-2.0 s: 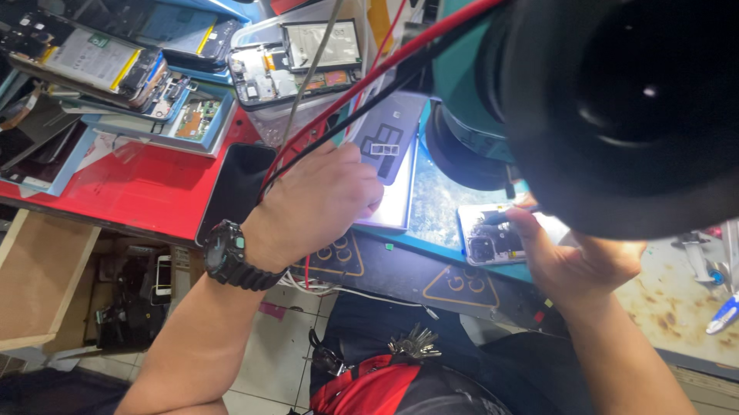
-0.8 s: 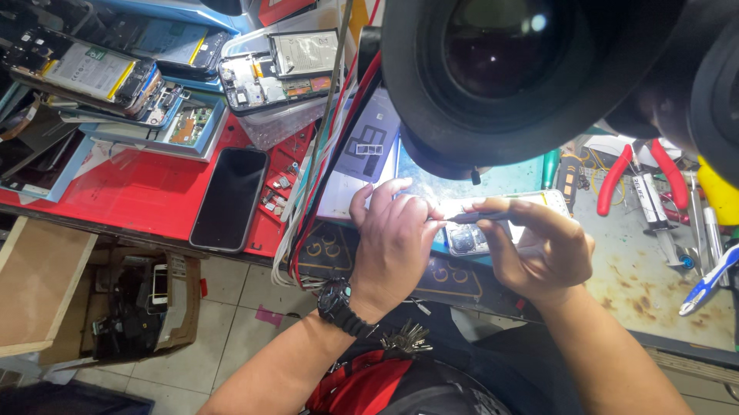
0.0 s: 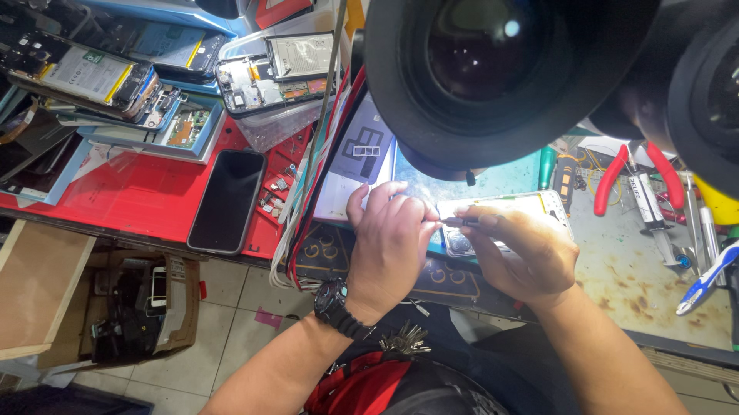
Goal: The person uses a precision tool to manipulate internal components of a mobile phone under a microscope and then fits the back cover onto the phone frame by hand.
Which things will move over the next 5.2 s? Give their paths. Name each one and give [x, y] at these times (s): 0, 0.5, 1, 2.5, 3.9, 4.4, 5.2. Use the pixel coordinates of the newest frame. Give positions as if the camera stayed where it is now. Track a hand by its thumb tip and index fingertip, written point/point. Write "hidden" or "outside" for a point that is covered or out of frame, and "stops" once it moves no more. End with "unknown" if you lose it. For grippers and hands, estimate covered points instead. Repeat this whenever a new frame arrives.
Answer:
gray precision screwdriver: [473, 220] [484, 201] [479, 196] [490, 213] [499, 216] stops
left hand: [439, 228]/[431, 220] [441, 215]/[442, 209] [433, 210]/[447, 204] [486, 294]/[441, 237] [332, 206]/[336, 204] [346, 205]/[342, 200] [344, 208]/[337, 211]
right hand: [462, 221]/[489, 208] [475, 198]/[512, 180] [476, 194]/[502, 175] [482, 213]/[509, 187] [487, 214]/[524, 191] [489, 216]/[525, 192] [493, 215]/[529, 192]

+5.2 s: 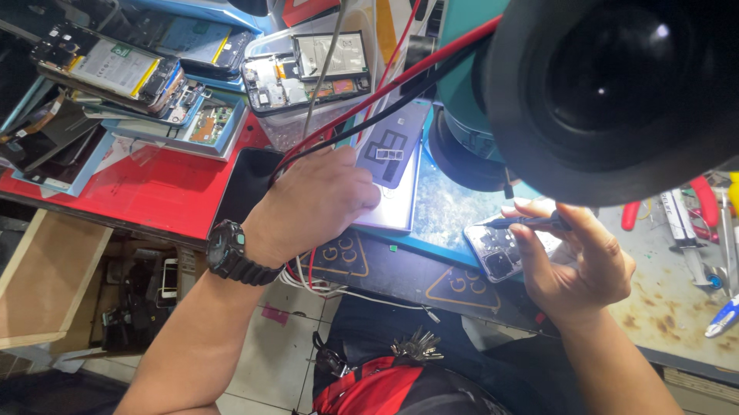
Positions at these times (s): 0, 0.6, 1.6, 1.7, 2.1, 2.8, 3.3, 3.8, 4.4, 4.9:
gray precision screwdriver: [525, 220] [528, 222] [538, 229] [529, 232] [515, 236] [513, 237] [512, 230] [511, 223] [513, 221] [598, 231]
left hand: [366, 207]/[358, 210] [357, 200]/[369, 193] [467, 243]/[460, 234] [465, 241]/[457, 232] [464, 238]/[459, 234] [472, 254]/[466, 238] [477, 261]/[473, 236] [500, 294]/[464, 211] [500, 292]/[465, 212] [496, 284]/[474, 219]
right hand: [518, 223]/[559, 201] [520, 222]/[563, 203] [537, 231]/[596, 196] [525, 234]/[578, 199] [507, 237]/[544, 211] [500, 233]/[546, 212] [500, 225]/[526, 194] [488, 219]/[516, 192] [501, 215]/[515, 190] [587, 226]/[648, 198]

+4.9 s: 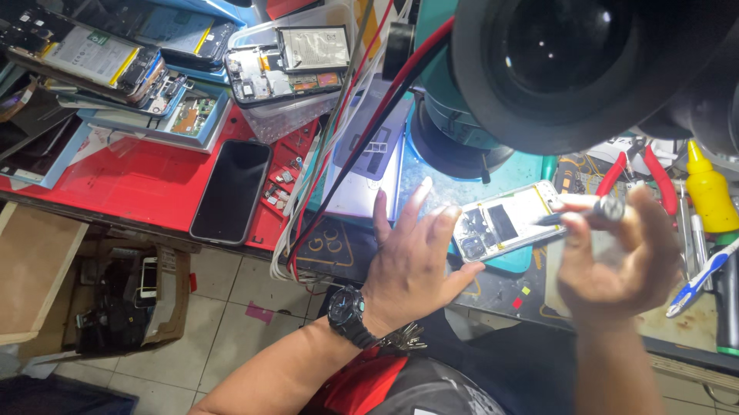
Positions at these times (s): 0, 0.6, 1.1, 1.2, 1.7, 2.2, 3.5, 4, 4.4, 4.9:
blue smartphone with open back: [508, 222] [509, 218] [510, 210] [515, 208] [546, 236] [549, 238] [531, 309] [524, 307] [520, 307] [526, 301]
gray precision screwdriver: [577, 213] [593, 211] [606, 210] stops
SIM card tray: [374, 146] [382, 143] [427, 185] [436, 194] [489, 243] [493, 246] [501, 281] [495, 289] [489, 286] [482, 288]
left hand: [481, 270]/[459, 208] [372, 140]/[369, 140] [405, 165]/[396, 159] [427, 196]/[416, 188] [486, 246]/[477, 238] [489, 250]/[480, 241] [495, 276]/[500, 280] [487, 283]/[489, 286] [482, 283]/[484, 285] [475, 287]/[478, 286]
right hand: [565, 211]/[621, 182] [563, 251]/[526, 203] [553, 238]/[523, 210] [565, 237]/[532, 205] [589, 256]/[563, 222] [590, 255]/[578, 215] [507, 375]/[547, 316] [496, 367]/[544, 315] [503, 358]/[544, 316] [502, 361]/[544, 317]

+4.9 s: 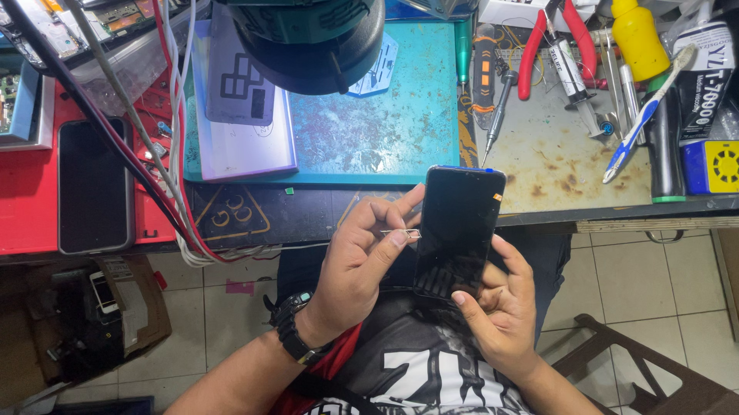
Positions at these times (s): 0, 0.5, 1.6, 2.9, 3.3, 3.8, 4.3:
blue smartphone with open back: [457, 233] [453, 235] [447, 238] [448, 250] [452, 253] [459, 254] [455, 260]
right hand: [460, 294]/[495, 237] [458, 295]/[489, 238] [458, 297]/[482, 232] [449, 306]/[475, 231] [438, 309]/[476, 234] [438, 306]/[488, 241] [445, 317]/[493, 253]

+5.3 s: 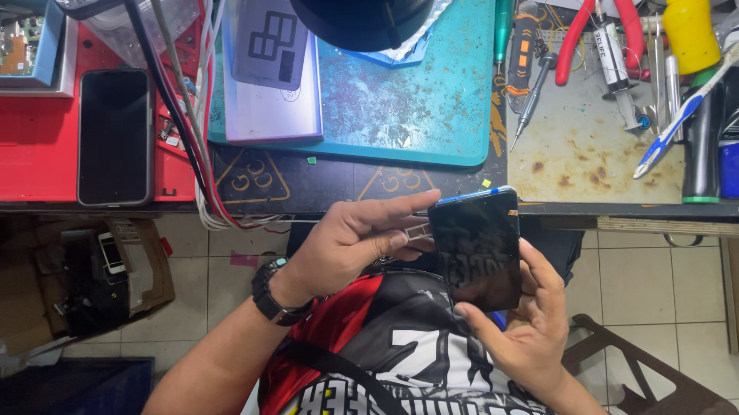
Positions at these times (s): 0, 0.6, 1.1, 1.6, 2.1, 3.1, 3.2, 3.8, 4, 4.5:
blue smartphone with open back: [478, 250] [453, 258] [449, 231] [454, 229] [454, 232] [449, 232] stops
left hand: [403, 238]/[431, 196] [411, 241]/[420, 206] [398, 216]/[410, 157] [403, 218]/[414, 154] [423, 250]/[414, 167] [404, 260]/[407, 169] [403, 259]/[408, 169] [400, 260]/[410, 170] [398, 259]/[406, 164] [404, 260]/[404, 166]
right hand: [463, 307]/[523, 240] [445, 325]/[490, 240] [452, 303]/[489, 227] [454, 286]/[492, 223] [452, 289]/[491, 227] [457, 288]/[484, 223] [457, 290]/[485, 224] [456, 294]/[488, 225] stops

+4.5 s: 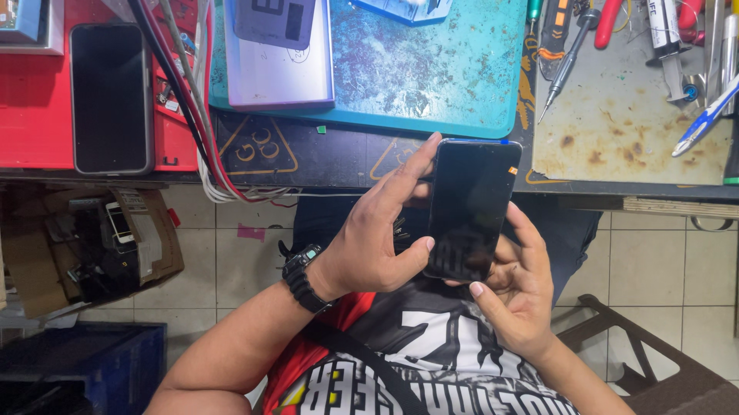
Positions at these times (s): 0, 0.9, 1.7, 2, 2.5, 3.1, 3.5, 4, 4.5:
left hand: [423, 241]/[429, 138] [440, 202]/[440, 156] [430, 193]/[432, 147] [428, 193]/[434, 152] [443, 190]/[425, 159] [469, 197]/[435, 155] [424, 172]/[434, 142] [433, 202]/[434, 136] [415, 220]/[437, 133]
right hand: [473, 281]/[510, 203] [472, 291]/[511, 215] [473, 291]/[507, 211] [471, 285]/[510, 213] [463, 286]/[504, 221] [465, 289]/[501, 215] [469, 289]/[500, 210] [472, 291]/[499, 207] [459, 289]/[505, 207]

